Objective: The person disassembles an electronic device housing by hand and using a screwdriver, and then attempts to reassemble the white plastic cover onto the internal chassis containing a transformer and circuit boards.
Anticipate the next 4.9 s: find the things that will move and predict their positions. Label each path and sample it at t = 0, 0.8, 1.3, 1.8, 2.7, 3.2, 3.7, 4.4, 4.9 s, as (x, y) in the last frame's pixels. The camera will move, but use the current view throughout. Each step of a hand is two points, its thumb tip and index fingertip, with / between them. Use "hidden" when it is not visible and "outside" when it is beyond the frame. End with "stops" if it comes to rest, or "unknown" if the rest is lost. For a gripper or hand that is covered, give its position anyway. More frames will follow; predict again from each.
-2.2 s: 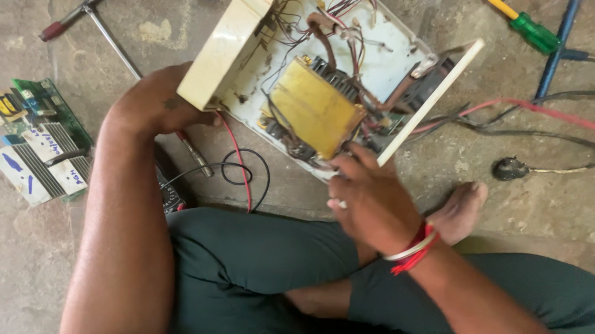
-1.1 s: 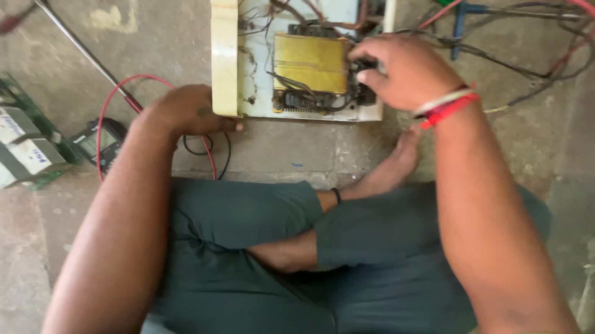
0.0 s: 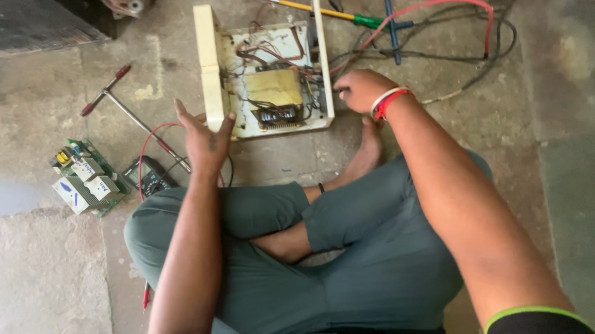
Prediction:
white inverter chassis with yellow transformer: (267, 76) (278, 62) (280, 59) (257, 53) (281, 61) (284, 56) (276, 63) (271, 62) (272, 66)
left hand: (233, 118)/(186, 103) (255, 92)/(212, 74) (257, 87)/(205, 67) (255, 87)/(202, 66) (256, 87)/(204, 65) (242, 70)/(215, 53) (226, 69)/(221, 77) (211, 64)/(207, 85) (214, 66)/(216, 88)
right hand: (342, 96)/(336, 84) (330, 82)/(327, 57) (330, 76)/(325, 51) (324, 71)/(323, 41) (340, 56)/(339, 49) (341, 56)/(342, 58) (324, 50)/(340, 58) (329, 30)/(322, 56) (324, 44)/(324, 59)

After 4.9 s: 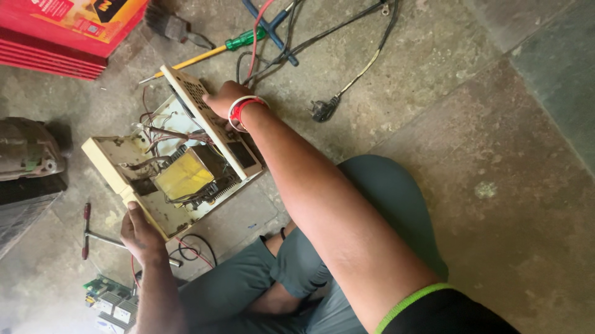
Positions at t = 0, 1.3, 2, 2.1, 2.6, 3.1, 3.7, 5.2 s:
white inverter chassis with yellow transformer: (177, 158) (161, 157) (151, 156) (150, 156) (154, 157) (152, 154) (143, 160) (148, 152)
left hand: (129, 203)/(150, 210) (119, 209)/(108, 205) (114, 205)/(102, 203) (113, 206)/(103, 203) (108, 208)/(97, 204) (107, 206)/(95, 204) (107, 203)/(97, 199) (102, 202)/(99, 198)
right hand: (205, 99)/(221, 104) (187, 123)/(177, 115) (181, 124)/(172, 109) (177, 126)/(171, 111) (178, 120)/(181, 109) (185, 115)/(180, 110) (188, 52)/(183, 45) (159, 110)/(160, 105)

